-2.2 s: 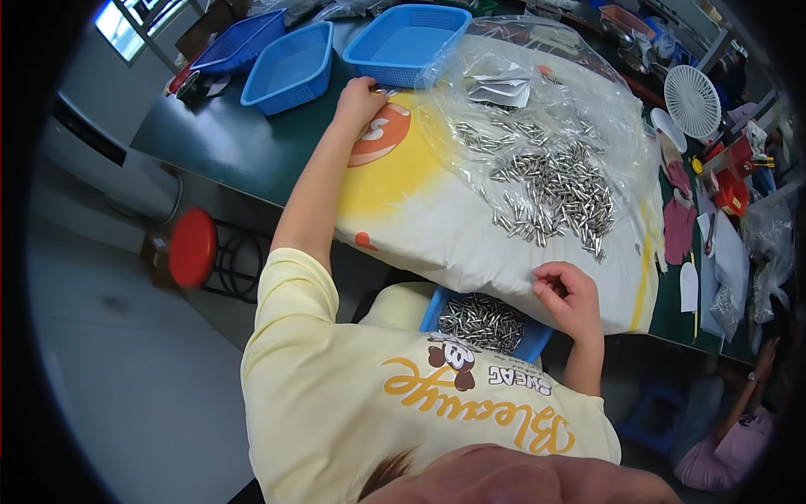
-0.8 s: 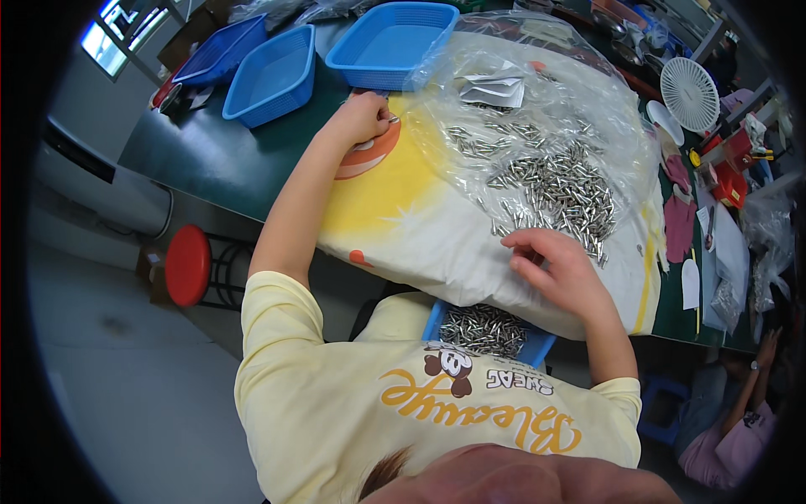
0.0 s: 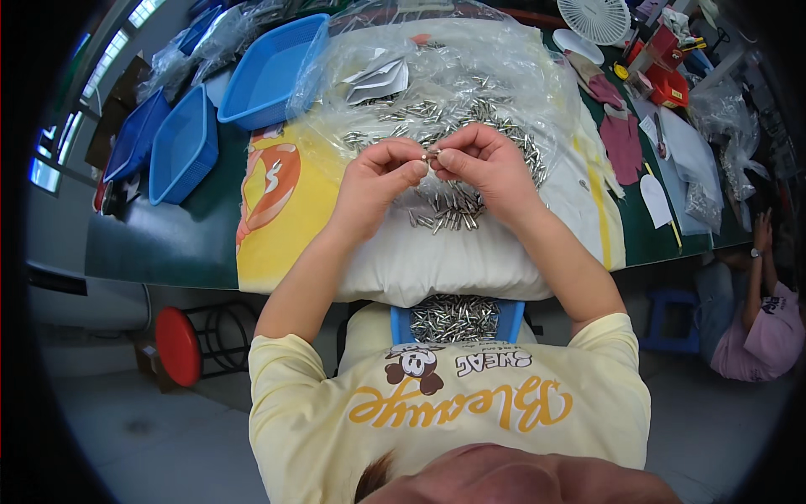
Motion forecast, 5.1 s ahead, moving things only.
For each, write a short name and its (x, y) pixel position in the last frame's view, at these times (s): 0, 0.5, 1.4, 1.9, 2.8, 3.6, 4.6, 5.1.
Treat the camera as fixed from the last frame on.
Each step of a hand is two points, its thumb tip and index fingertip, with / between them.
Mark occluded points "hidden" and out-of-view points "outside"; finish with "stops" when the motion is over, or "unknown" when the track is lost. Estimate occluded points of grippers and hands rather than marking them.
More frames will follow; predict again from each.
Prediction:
small silver metal tips: (429, 155) (426, 161) (423, 157) (423, 156) (422, 165) (424, 162) (410, 166) (412, 160)
left hand: (419, 165)/(420, 155) (419, 170)/(414, 158) (420, 168)/(422, 148) (415, 164)/(414, 150) (417, 167)/(410, 154) (413, 164)/(417, 159) (397, 156)/(403, 155) (402, 157)/(406, 150)
right hand: (439, 158)/(437, 149) (428, 167)/(431, 151) (430, 162)/(430, 152) (430, 164)/(436, 150) (426, 174)/(427, 160) (427, 164)/(423, 152) (498, 98)/(495, 86) (585, 127)/(585, 119)

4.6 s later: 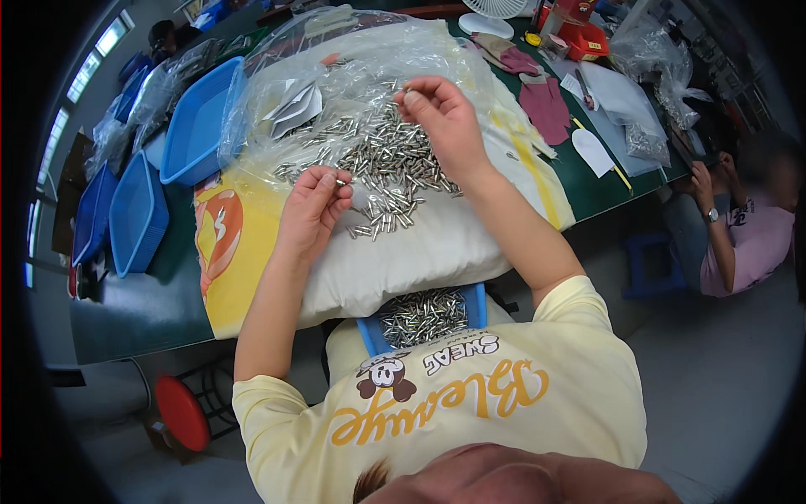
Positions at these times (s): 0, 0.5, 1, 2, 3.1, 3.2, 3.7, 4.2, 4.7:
small silver metal tips: (340, 183) (341, 177) (204, 194) (243, 153) (340, 182) (339, 184) (336, 178) (338, 180) (345, 182)
left hand: (326, 176)/(331, 174) (330, 176)/(333, 169) (207, 190)/(205, 188) (249, 162)/(248, 155) (336, 188)/(346, 174) (335, 188)/(346, 172) (336, 185)/(340, 178) (345, 183)/(340, 188) (334, 179)/(346, 176)
right hand: (407, 97)/(403, 86) (510, 102)/(508, 94) (517, 77)/(516, 69) (476, 79)/(472, 69) (343, 191)/(342, 171) (343, 192)/(343, 172) (345, 185)/(340, 171) (346, 182)/(339, 178) (352, 173)/(345, 165)

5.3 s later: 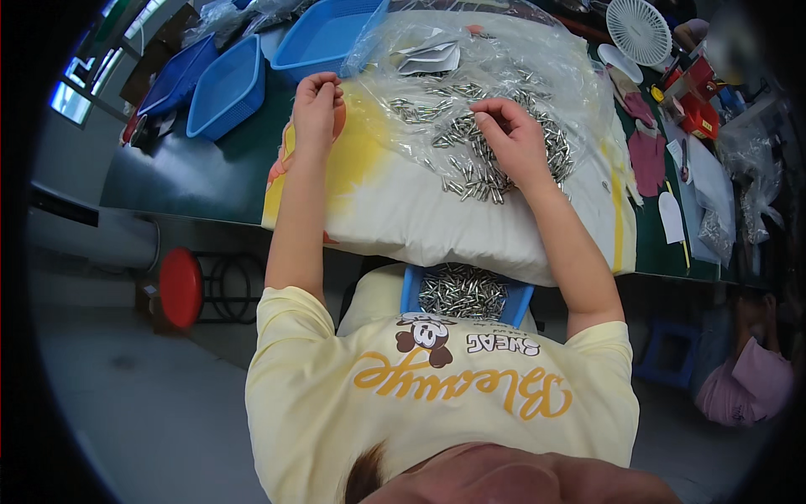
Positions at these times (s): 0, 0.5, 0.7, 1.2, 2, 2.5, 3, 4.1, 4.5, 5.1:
small silver metal tips: (338, 86) (323, 87) (326, 98) stops
bunch of silver metal tips: hidden hidden hidden (486, 196) (482, 218) (477, 216) (475, 215) (479, 223) stops
left hand: (337, 83)/(338, 76) (322, 91)/(326, 75) (404, 156)/(401, 130) (475, 216)/(481, 187) (464, 218)/(465, 206) (465, 230)/(463, 210) (464, 225)/(478, 192) (471, 232)/(489, 191) stops
right hand: (477, 118)/(473, 109) (518, 120)/(516, 112) (519, 189)/(521, 169) (505, 207)/(504, 187) (496, 231)/(505, 222) (494, 235)/(502, 222) (487, 229)/(490, 213) (489, 233)/(488, 216) (494, 237)/(495, 221) (493, 243)/(499, 227)

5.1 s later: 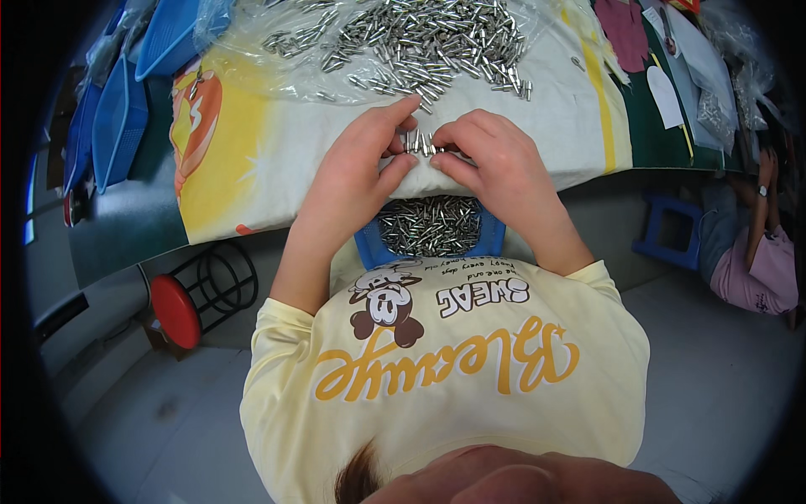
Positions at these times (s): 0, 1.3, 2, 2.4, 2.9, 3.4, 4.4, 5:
left hand: (408, 162)/(415, 98) (396, 170)/(393, 100) (412, 163)/(413, 103) (415, 161)/(411, 122) (417, 151)/(412, 131) (417, 158)/(414, 138) (415, 157)/(408, 120) (415, 162)/(409, 123)
right hand: (442, 164)/(444, 144) (433, 162)/(431, 139) (444, 160)/(443, 134) (440, 161)/(438, 131) (436, 155)/(436, 132) (433, 156)/(438, 136) (434, 157)/(431, 119) (434, 160)/(427, 132)

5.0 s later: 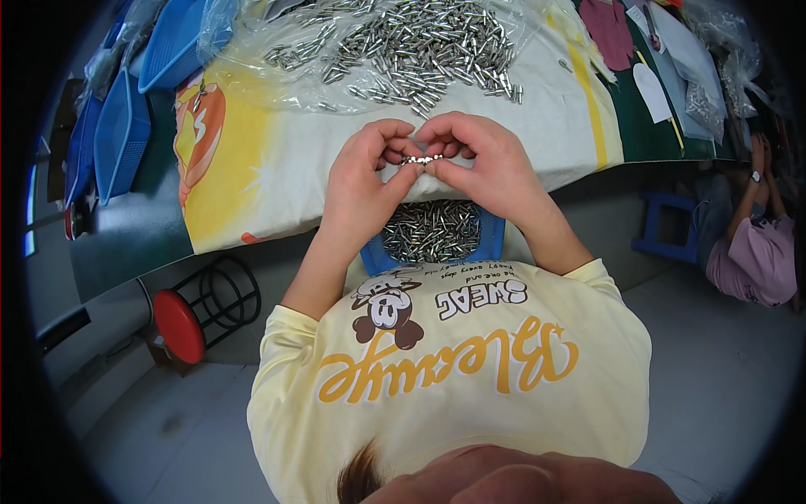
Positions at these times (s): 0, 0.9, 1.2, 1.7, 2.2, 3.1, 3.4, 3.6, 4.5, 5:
bunch of silver metal tips: (421, 159) (420, 163) (433, 186) hidden hidden hidden hidden hidden hidden hidden
bunch of silver metal tips: hidden hidden hidden (419, 109) (414, 140) (414, 137) (418, 143) (420, 142) (408, 141) (408, 143)
left hand: (413, 170)/(406, 132) (404, 169)/(392, 105) (392, 161)/(389, 111) (405, 129)/(403, 101) (397, 154)/(394, 129) (411, 155)/(413, 109) (413, 157)/(417, 106) (413, 158)/(418, 102) (397, 162)/(394, 104) (401, 158)/(394, 100)
right hand: (431, 166)/(423, 139) (417, 178)/(414, 159) (424, 200)/(423, 186) (427, 126)/(426, 102) (437, 155)/(431, 137) (431, 140)/(428, 126) (437, 153)/(434, 137) (437, 153)/(432, 132) (419, 153)/(415, 126) (420, 155)/(407, 126)

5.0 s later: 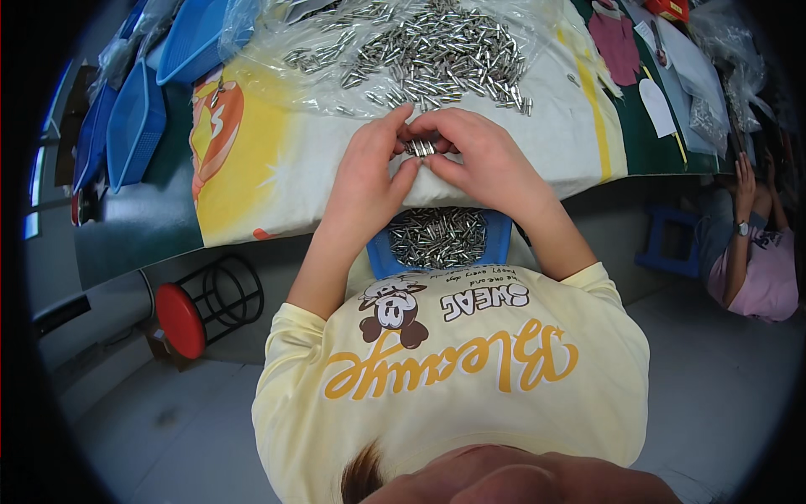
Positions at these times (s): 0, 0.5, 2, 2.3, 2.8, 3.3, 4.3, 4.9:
bunch of silver metal tips: (421, 149) (418, 150) (422, 153) (424, 151) (420, 152) (421, 148) (431, 176) hidden
right hand: (432, 161)/(420, 132) (433, 161)/(422, 132) (432, 161)/(419, 119) (431, 161)/(418, 118) (429, 161)/(417, 114) (422, 159)/(409, 106) (431, 187)/(414, 141) (463, 121)/(458, 87)

